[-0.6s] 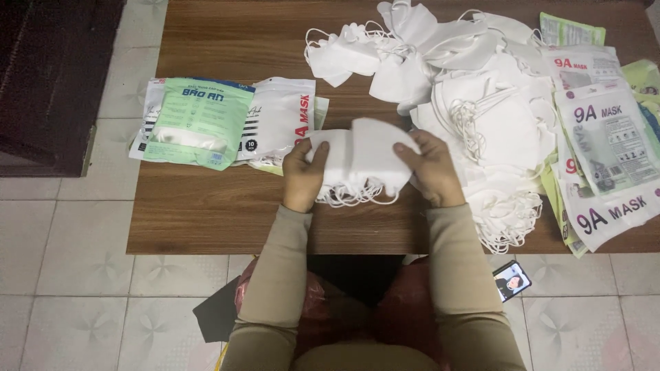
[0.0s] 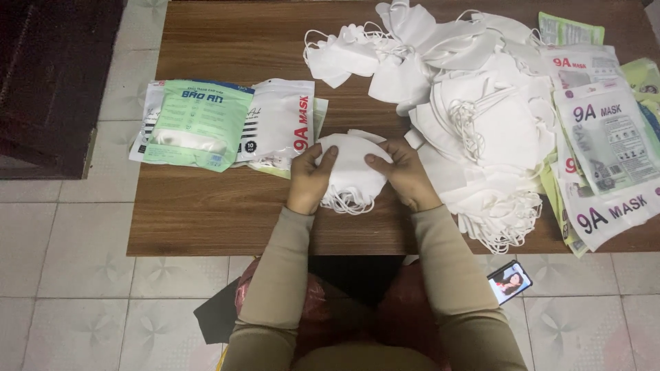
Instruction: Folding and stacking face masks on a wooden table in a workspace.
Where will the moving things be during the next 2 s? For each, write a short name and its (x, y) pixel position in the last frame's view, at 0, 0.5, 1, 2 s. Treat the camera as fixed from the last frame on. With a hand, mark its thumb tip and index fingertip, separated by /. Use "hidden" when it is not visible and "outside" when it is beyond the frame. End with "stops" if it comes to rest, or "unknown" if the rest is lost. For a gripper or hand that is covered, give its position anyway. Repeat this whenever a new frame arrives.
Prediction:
stack of white face masks: (352, 168) (335, 155) (340, 156) (352, 167)
left hand: (330, 147)/(335, 149) (288, 134)/(295, 134) (297, 134)/(305, 133) (332, 145)/(336, 144)
right hand: (368, 154)/(371, 153) (376, 166)/(395, 145) (404, 146)/(404, 144) (378, 149)/(378, 146)

